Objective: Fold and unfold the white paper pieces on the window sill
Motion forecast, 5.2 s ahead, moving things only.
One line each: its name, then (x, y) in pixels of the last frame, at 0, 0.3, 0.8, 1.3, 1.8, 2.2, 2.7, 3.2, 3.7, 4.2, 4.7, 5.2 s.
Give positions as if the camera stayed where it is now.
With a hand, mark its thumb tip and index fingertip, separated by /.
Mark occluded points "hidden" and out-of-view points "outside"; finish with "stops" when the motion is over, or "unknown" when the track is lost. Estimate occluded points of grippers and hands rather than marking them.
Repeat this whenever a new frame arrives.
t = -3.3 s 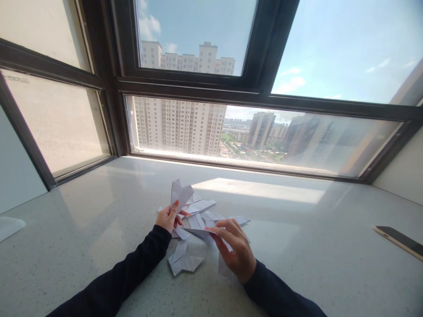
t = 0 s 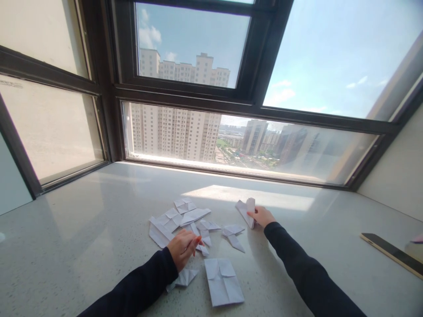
bunch of pointed folded white papers: (247, 211) (245, 210) (246, 208) (248, 207) (243, 203) (244, 201) (240, 198) (242, 201) stops
left hand: (200, 240)/(203, 250) (199, 239)/(203, 250) (199, 237)/(202, 250) (200, 236)/(203, 250) (199, 234)/(203, 248) (198, 233)/(202, 247) (191, 226)/(198, 242) (185, 223)/(187, 241) (182, 229)/(177, 241) (183, 230)/(177, 242) (184, 229)/(178, 241) (186, 225)/(181, 238)
right hand: (247, 211)/(247, 208) (248, 213)/(249, 210) (251, 211)/(253, 204) (254, 212)/(256, 205) (246, 208)/(246, 204) (243, 211)/(243, 207) (245, 207)/(243, 202) stops

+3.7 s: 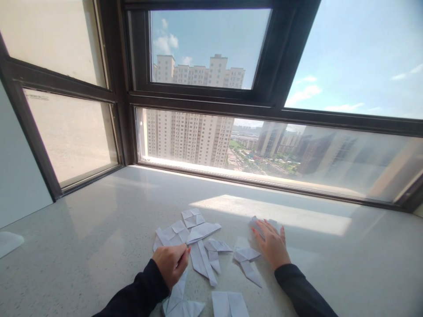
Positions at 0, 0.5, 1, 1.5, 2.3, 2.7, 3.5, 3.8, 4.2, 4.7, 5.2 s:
bunch of pointed folded white papers: (259, 225) (259, 228) (262, 229) (262, 227) (264, 226) (262, 225) (259, 221) (256, 223) (259, 229) (265, 232) (265, 232)
left hand: (187, 252)/(181, 266) (187, 254)/(181, 269) (189, 253)/(181, 268) (191, 250)/(184, 265) (184, 249)/(177, 262) (185, 250)/(179, 264) (185, 245)/(177, 262) (184, 244)/(177, 261) (181, 244)/(175, 261) (183, 244)/(177, 262) (179, 238)/(174, 258)
right hand: (256, 231)/(254, 223) (261, 230)/(257, 223) (260, 229)/(256, 222) (259, 229)/(257, 223) (264, 229)/(258, 223) (264, 229)/(258, 224) (260, 230)/(255, 224) (260, 230)/(255, 223) (263, 231)/(258, 225) (258, 229)/(253, 220) (218, 253)/(216, 256)

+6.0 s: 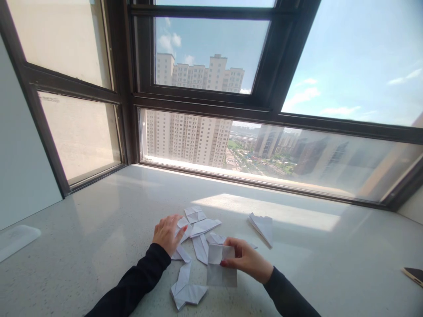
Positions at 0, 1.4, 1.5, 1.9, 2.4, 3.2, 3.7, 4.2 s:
large square folded white paper: (221, 265) (215, 255) (214, 254) (213, 253) (212, 255) (210, 252) (207, 248) (220, 237)
medium square folded white paper: (181, 227) (204, 242) (204, 240) (207, 241) (206, 242) (208, 245) hidden hidden
left hand: (185, 225)/(183, 220) (198, 249)/(203, 228) (200, 242)/(205, 230) (206, 243)/(208, 237) (210, 249)/(210, 235) (210, 253)/(212, 240) (208, 248)/(206, 226) (199, 238)/(197, 220)
right hand: (221, 266)/(226, 258) (221, 246)/(222, 230) (221, 246)/(222, 230) (219, 249)/(220, 231) (219, 249)/(218, 232) (215, 249)/(215, 231) (213, 251)/(212, 241) (227, 237)/(224, 240)

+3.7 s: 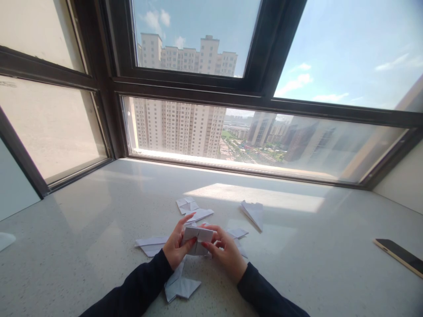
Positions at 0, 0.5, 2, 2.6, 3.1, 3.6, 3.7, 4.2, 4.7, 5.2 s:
large square folded white paper: (198, 240) (211, 228) (207, 237) (206, 238) (203, 241) (202, 242) (202, 243) (201, 243) (199, 240) (201, 244)
small square folded white paper: (187, 205) (187, 205) (191, 232) (196, 238) (196, 241) (197, 242) (198, 243) (198, 242) (198, 241) (200, 244)
left hand: (197, 241)/(196, 219) (188, 231)/(187, 213) (185, 225)/(180, 211) (193, 231)/(187, 217) (195, 234)/(192, 221) (195, 234)/(191, 228) (195, 234)/(191, 229) (197, 235)/(190, 230) (196, 234)/(193, 233) (193, 238)/(198, 227)
right hand: (203, 243)/(203, 233) (217, 228)/(215, 231) (211, 233)/(210, 238) (209, 235)/(208, 240) (207, 239)/(209, 242) (207, 240)/(208, 243) (207, 241)/(207, 243) (206, 242)/(205, 244) (211, 234)/(208, 245) (205, 245)/(205, 246)

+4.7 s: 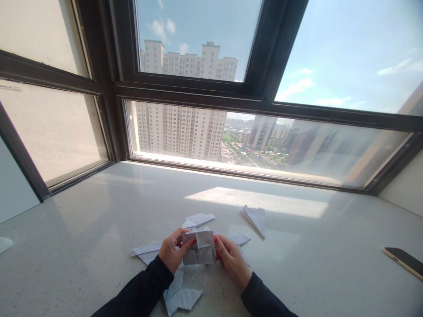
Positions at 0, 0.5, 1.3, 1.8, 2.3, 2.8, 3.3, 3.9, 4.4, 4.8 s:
large square folded white paper: (200, 247) (201, 252) (201, 255) (204, 253) (221, 230) (241, 220) (274, 255) stops
angular folded white paper: (240, 240) (240, 240) (240, 240) (240, 240) (240, 240) (240, 240) (240, 240) (240, 240) (227, 246) (208, 254)
angular folded white paper: hidden hidden hidden hidden hidden (210, 239) (210, 239) (210, 239) (210, 239) (198, 235)
left hand: (196, 241)/(193, 239) (194, 245)/(199, 233) (202, 255)/(201, 252) (202, 263)/(203, 245) (189, 238)/(187, 223) (188, 248)/(197, 237) (187, 246)/(196, 239) (187, 247)/(196, 239) (187, 247)/(195, 240) (187, 239)/(193, 233)
right hand: (212, 241)/(209, 252) (206, 252)/(205, 253) (204, 264)/(206, 262) (207, 258)/(211, 265) (224, 235)/(222, 232) (246, 223)/(243, 222) (273, 256)/(277, 256) (280, 248)/(282, 240) (231, 250)/(227, 229) (214, 253)/(209, 222)

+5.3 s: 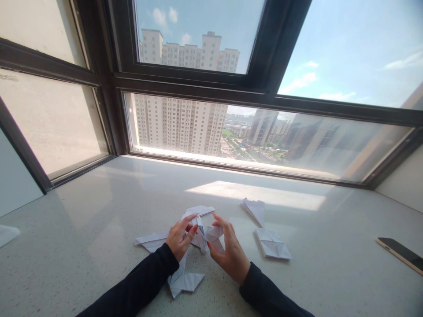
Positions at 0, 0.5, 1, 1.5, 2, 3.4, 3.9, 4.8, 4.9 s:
angular folded white paper: (214, 236) (211, 238) (214, 227) (208, 235) (210, 238) (189, 211) (206, 218) (206, 222) (206, 222)
angular folded white paper: (198, 225) (200, 230) (200, 222) (203, 234) hidden hidden hidden hidden hidden
star-shaped folded white paper: (183, 280) (183, 280) (183, 280) (183, 280) (183, 280) (184, 278) (210, 233) stops
left hand: (195, 228)/(198, 219) (197, 234)/(197, 225) (197, 233)/(197, 214) (201, 247)/(204, 232) (201, 244)/(208, 241) (185, 214)/(185, 219) (197, 228)/(198, 224) (195, 228)/(202, 237) (197, 231)/(203, 235)
right hand: (213, 244)/(214, 217) (208, 245)/(206, 222) (220, 227)/(223, 209) (214, 232)/(216, 213) (212, 235)/(215, 216) (185, 301)/(189, 271) (213, 237)/(212, 237) (209, 238)/(209, 240) (209, 239)/(209, 240)

